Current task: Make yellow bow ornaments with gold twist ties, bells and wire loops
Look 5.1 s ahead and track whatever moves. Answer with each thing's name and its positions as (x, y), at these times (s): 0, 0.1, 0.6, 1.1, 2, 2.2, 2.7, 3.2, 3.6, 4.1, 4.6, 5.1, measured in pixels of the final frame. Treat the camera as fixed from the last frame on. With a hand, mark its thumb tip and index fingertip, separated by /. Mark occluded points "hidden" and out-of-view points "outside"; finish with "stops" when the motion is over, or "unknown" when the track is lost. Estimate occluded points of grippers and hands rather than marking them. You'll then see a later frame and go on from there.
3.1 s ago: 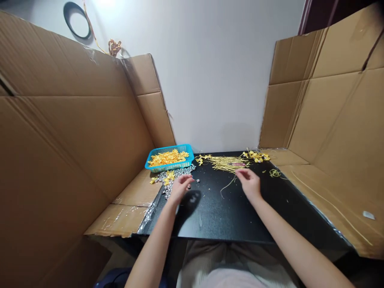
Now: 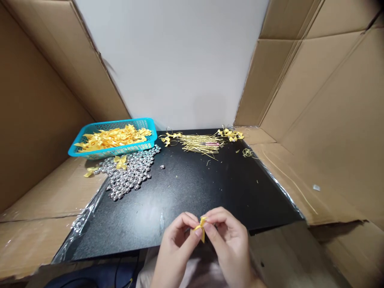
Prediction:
yellow satin bow: (202, 226) (201, 229) (189, 216) (192, 213) (196, 218) (196, 218) (196, 219) (196, 221) (195, 220) (197, 230) stops
left hand: (202, 226)/(198, 235) (205, 230)/(202, 234) (191, 216)/(188, 214) (192, 215)/(190, 216) (197, 221)/(192, 225) (197, 222)/(192, 226) (197, 224)/(193, 228) (197, 226)/(191, 228) (197, 226)/(192, 227) (201, 239)/(199, 232) (180, 219)/(189, 217) (198, 241)/(199, 224)
right hand: (205, 224)/(203, 230) (200, 225)/(199, 231) (207, 218)/(205, 228) (199, 225)/(192, 235) (198, 233)/(214, 241) (197, 234)/(214, 243) (197, 234)/(214, 244) (199, 234)/(214, 245) (197, 233)/(215, 242) (196, 239)/(209, 255) (203, 238)/(199, 255) (207, 246)/(202, 259)

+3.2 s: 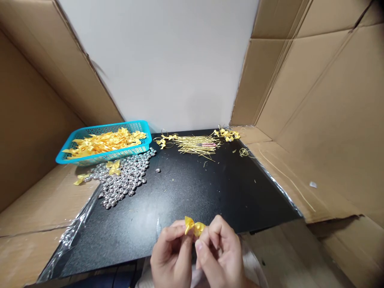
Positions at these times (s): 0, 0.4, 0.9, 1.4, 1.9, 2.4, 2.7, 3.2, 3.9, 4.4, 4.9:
yellow satin bow: (194, 226) (193, 226) (196, 236) (192, 239) (193, 240) (191, 237) (192, 242) (190, 239) (188, 237) (193, 235) (185, 222)
thin gold wire string: hidden hidden hidden hidden hidden hidden (213, 238) (212, 238) (199, 233) (217, 237) (216, 233)
left hand: (194, 233)/(188, 236) (195, 233)/(189, 235) (198, 247)/(197, 240) (175, 227)/(186, 224) (195, 252)/(196, 232) (195, 254)/(195, 230) (192, 252)/(194, 233) (192, 247)/(190, 232) (186, 241)/(186, 225) (190, 243)/(190, 221) (187, 231)/(182, 204)
right hand: (196, 242)/(213, 252) (195, 241)/(213, 249) (193, 247)/(208, 263) (201, 246)/(197, 266) (205, 255)/(200, 269) (198, 238)/(200, 247) (196, 239)/(198, 250) (195, 240)/(197, 250) (204, 235)/(204, 242) (201, 236)/(200, 246) (200, 231)/(196, 240)

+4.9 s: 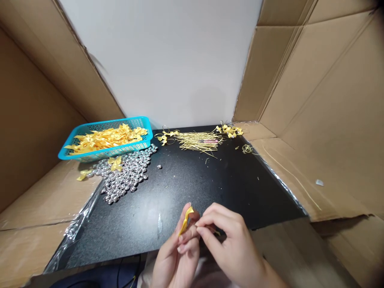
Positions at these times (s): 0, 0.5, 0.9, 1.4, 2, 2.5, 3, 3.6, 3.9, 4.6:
yellow satin bow: (187, 219) (187, 219) (186, 221) (187, 223) (195, 230) (198, 227) (196, 226) (196, 218) (198, 216) (198, 186)
thin gold wire string: (217, 231) (216, 231) (216, 231) (216, 233) (215, 233) (215, 229) (215, 226) (213, 217) (206, 231) (205, 187)
left hand: (188, 228)/(183, 201) (188, 229)/(185, 201) (189, 230)/(183, 202) (185, 231)/(184, 210) (192, 238)/(193, 218) (203, 232)/(199, 214) (203, 227)/(204, 212) (202, 219)/(205, 206) (206, 218)/(208, 205) (204, 192)/(204, 182)
right hand: (201, 228)/(197, 238) (200, 227)/(195, 235) (201, 228)/(196, 238) (201, 228)/(195, 238) (200, 232)/(199, 244) (200, 227)/(201, 237) (198, 225)/(195, 224) (199, 216)/(196, 217) (204, 209)/(202, 216) (217, 172)/(216, 173)

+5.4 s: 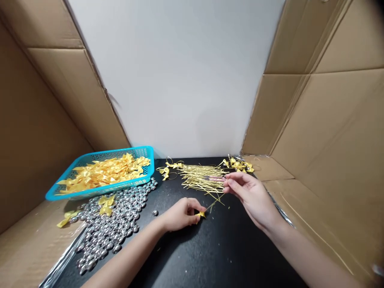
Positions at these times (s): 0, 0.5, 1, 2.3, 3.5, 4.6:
yellow satin bow: (200, 214) (192, 205) (188, 206) (192, 194) (225, 181) (203, 169)
thin gold wire string: (213, 203) (204, 208) hidden (197, 195) (217, 169) (208, 139)
small silver bell: (155, 213) (157, 211) (159, 209) (186, 181) hidden hidden
left hand: (202, 220)/(208, 216) (160, 223)/(174, 209) (159, 211)/(163, 212) (188, 182)/(190, 180) (206, 152)/(213, 150) (203, 162)/(218, 181)
right hand: (227, 180)/(226, 179) (205, 193)/(206, 197) (185, 201)/(188, 200) (192, 181)/(190, 185) (204, 156)/(202, 161) (208, 122)/(205, 128)

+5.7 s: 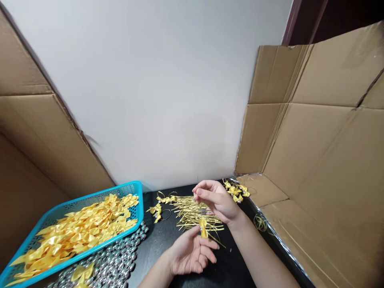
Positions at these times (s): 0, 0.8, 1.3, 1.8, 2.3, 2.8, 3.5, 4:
yellow satin bow: (203, 228) (194, 223) (192, 219) (189, 221) (193, 223) (182, 215) (176, 213) (176, 216)
thin gold wire string: (200, 208) (204, 206) (205, 201) (204, 200) (204, 208) (192, 209) hidden hidden
small silver bell: hidden (192, 227) (191, 227) (190, 227) (194, 233) (184, 222) (180, 235) (180, 239)
left hand: (205, 227)/(217, 249) (196, 217)/(198, 228) (194, 213)/(197, 222) (193, 215)/(192, 225) (190, 222)/(197, 219) (181, 219)/(184, 207) (176, 215)/(177, 218) (175, 219)/(173, 224)
right hand: (195, 191)/(195, 193) (211, 186)/(210, 186) (211, 182)/(210, 182) (213, 176)/(211, 178) (213, 183)/(211, 188) (197, 206)/(194, 208) (182, 223)/(187, 237) (180, 227)/(190, 240)

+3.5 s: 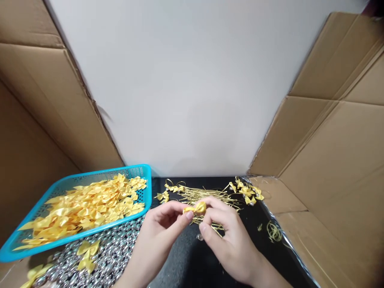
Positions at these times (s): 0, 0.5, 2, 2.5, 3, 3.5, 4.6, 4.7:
yellow satin bow: (195, 210) (195, 213) (198, 217) (197, 218) (197, 218) (199, 218) stops
small silver bell: (200, 237) (199, 242) hidden hidden hidden hidden hidden (204, 246)
left hand: (195, 212)/(194, 215) (193, 216)/(189, 221) (188, 226)/(193, 231) (191, 221)/(189, 231) (191, 221)/(188, 230) (191, 226)/(191, 236) (192, 232)/(199, 238) (192, 232)/(200, 240)
right hand: (202, 224)/(209, 242) (201, 228)/(213, 246) (206, 230)/(221, 244) (205, 234)/(221, 250) (205, 232)/(220, 249) (205, 234)/(222, 249) (205, 228)/(222, 244) (205, 228)/(220, 245)

